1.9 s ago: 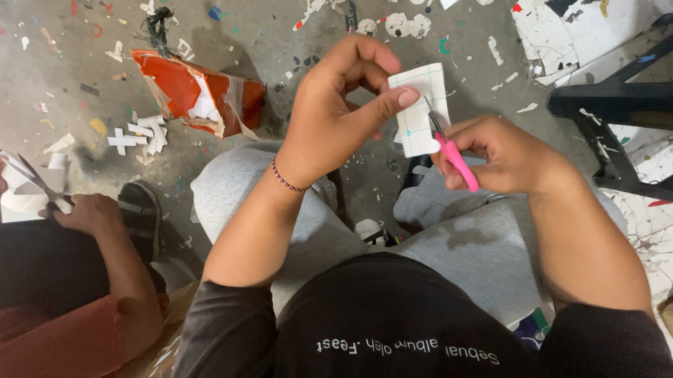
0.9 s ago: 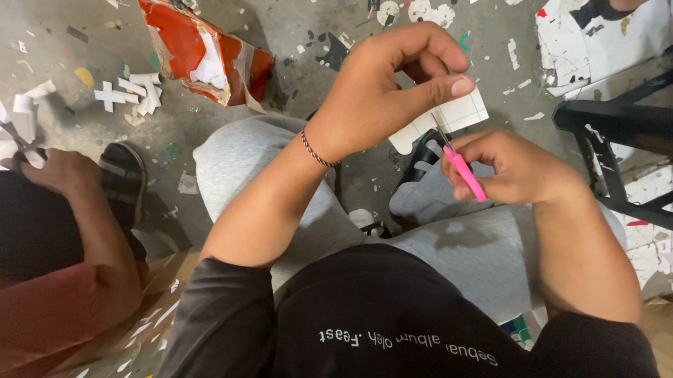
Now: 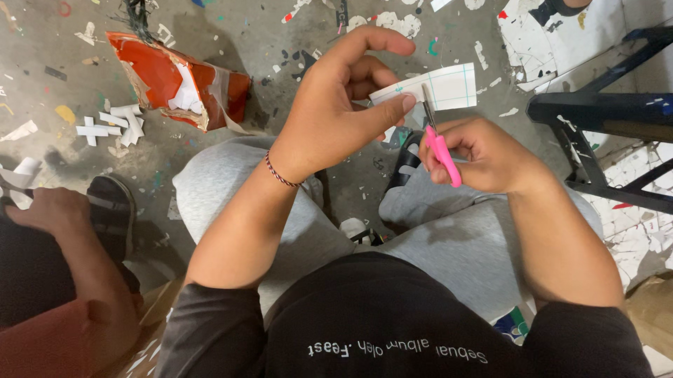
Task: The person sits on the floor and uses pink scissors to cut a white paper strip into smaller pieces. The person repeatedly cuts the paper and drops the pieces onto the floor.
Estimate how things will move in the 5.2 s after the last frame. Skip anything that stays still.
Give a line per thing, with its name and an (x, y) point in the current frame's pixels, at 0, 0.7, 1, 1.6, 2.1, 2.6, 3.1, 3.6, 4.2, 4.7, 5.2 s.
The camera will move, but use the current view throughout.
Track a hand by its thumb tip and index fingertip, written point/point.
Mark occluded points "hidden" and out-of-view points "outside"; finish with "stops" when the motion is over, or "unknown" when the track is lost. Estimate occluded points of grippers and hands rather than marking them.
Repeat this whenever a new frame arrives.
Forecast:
pink-handled scissors: (439, 143) (438, 143) (439, 142) (441, 144) (442, 143) (442, 144) (450, 143) (478, 137) (435, 140) stops
white paper piece with green grid lines: (429, 90) (425, 93) (428, 92) (430, 94) (430, 94) (432, 96) (436, 92) (428, 37) (423, 30) (437, 41) (421, 47)
left hand: (409, 103)/(406, 48) (405, 99)/(399, 40) (406, 99)/(399, 41) (410, 105)/(405, 43) (410, 104)/(403, 41) (410, 104)/(409, 47) (412, 113)/(411, 113) (405, 83)/(405, 74) (413, 87)/(398, 66) (417, 84)/(416, 81) (418, 88)/(413, 93)
right hand: (435, 181)/(436, 173) (433, 182)/(436, 173) (435, 178)/(437, 172) (435, 181)/(439, 173) (435, 178)/(438, 171) (435, 181)/(441, 174) (450, 185)/(450, 176) (476, 186)/(470, 170) (425, 177)/(426, 161) (432, 175)/(433, 162) (433, 178)/(439, 169)

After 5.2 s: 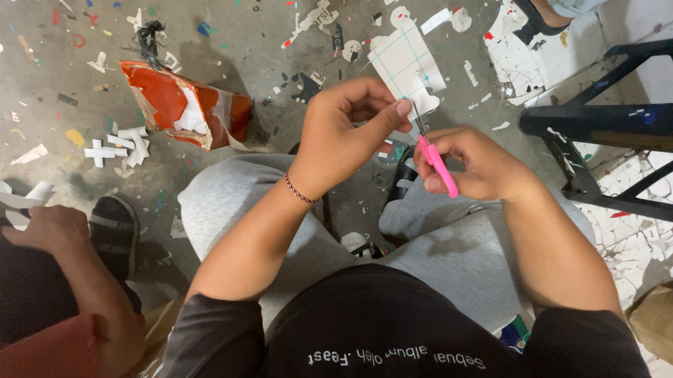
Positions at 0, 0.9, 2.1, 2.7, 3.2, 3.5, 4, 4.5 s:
pink-handled scissors: (431, 152) (431, 154) (424, 162) (424, 163) (432, 172) (422, 167) (409, 162) (422, 160)
white paper piece with green grid lines: (407, 69) (403, 74) (390, 96) (392, 100) (401, 101) (392, 99) (375, 100) (393, 91)
left hand: (406, 107)/(402, 111) (403, 114)/(394, 101) (382, 91)/(373, 95) (384, 94)/(377, 96) (391, 96)/(385, 92) (371, 92)/(374, 96) (359, 86)/(362, 89) (378, 79)/(379, 80)
right hand: (425, 190)/(431, 181) (427, 191)/(428, 181) (425, 201)/(426, 187) (424, 202)/(424, 189) (427, 206)/(434, 191) (420, 202)/(430, 191) (404, 193)/(418, 185) (419, 193)/(431, 187)

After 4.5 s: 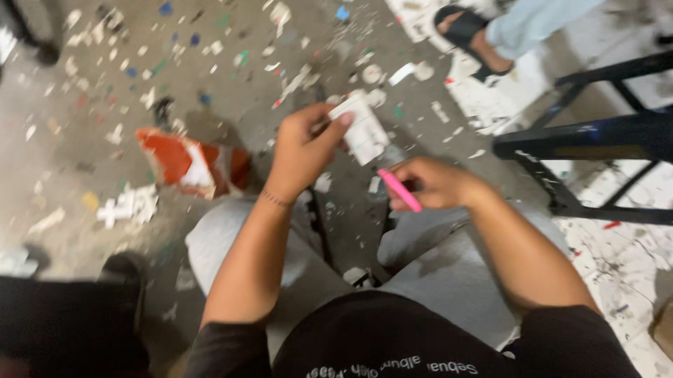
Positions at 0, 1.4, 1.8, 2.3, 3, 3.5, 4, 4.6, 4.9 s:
pink-handled scissors: (394, 184) (398, 181) (400, 182) (400, 182) (400, 184) (403, 190) (398, 195) (395, 208) (393, 213)
white paper piece with green grid lines: (361, 128) (367, 128) (368, 129) (368, 129) (368, 130) (371, 134) (372, 142) (373, 161) (372, 170)
left hand: (348, 120)/(349, 121) (354, 120)/(355, 121) (354, 121)/(354, 122) (355, 121)/(355, 120) (357, 123)/(357, 123) (360, 126)/(359, 122) (363, 130)/(360, 125) (371, 145)/(360, 147) (376, 155)/(366, 154)
right hand: (395, 212)/(405, 206) (402, 213)/(405, 205) (403, 215)/(405, 205) (403, 216)/(406, 205) (404, 218)/(408, 207) (406, 221)/(410, 209) (406, 228)/(410, 215) (404, 238)/(409, 224) (404, 242)/(407, 229)

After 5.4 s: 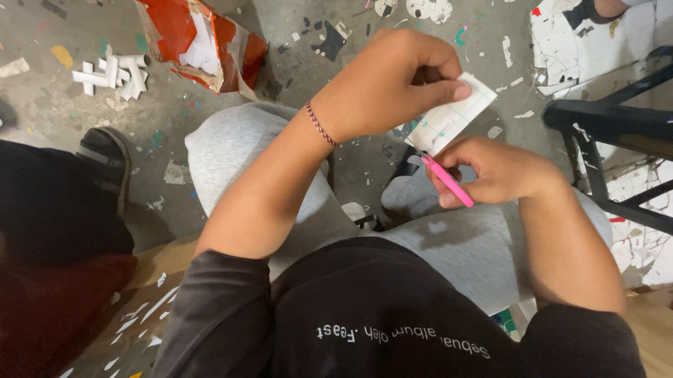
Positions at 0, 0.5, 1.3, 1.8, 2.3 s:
pink-handled scissors: (437, 170) (443, 168) (451, 164) (460, 157) (453, 166)
white paper piece with green grid lines: (451, 116) (454, 100) (461, 85) (467, 57) (463, 94)
left hand: (466, 91)/(445, 89) (465, 71)/(445, 73) (462, 56)/(436, 61) (457, 41)/(442, 47) (460, 73)/(444, 73)
right hand: (443, 207)/(449, 193) (447, 208)/(452, 194) (455, 206)/(456, 192) (459, 199)/(461, 185) (457, 208)/(458, 192)

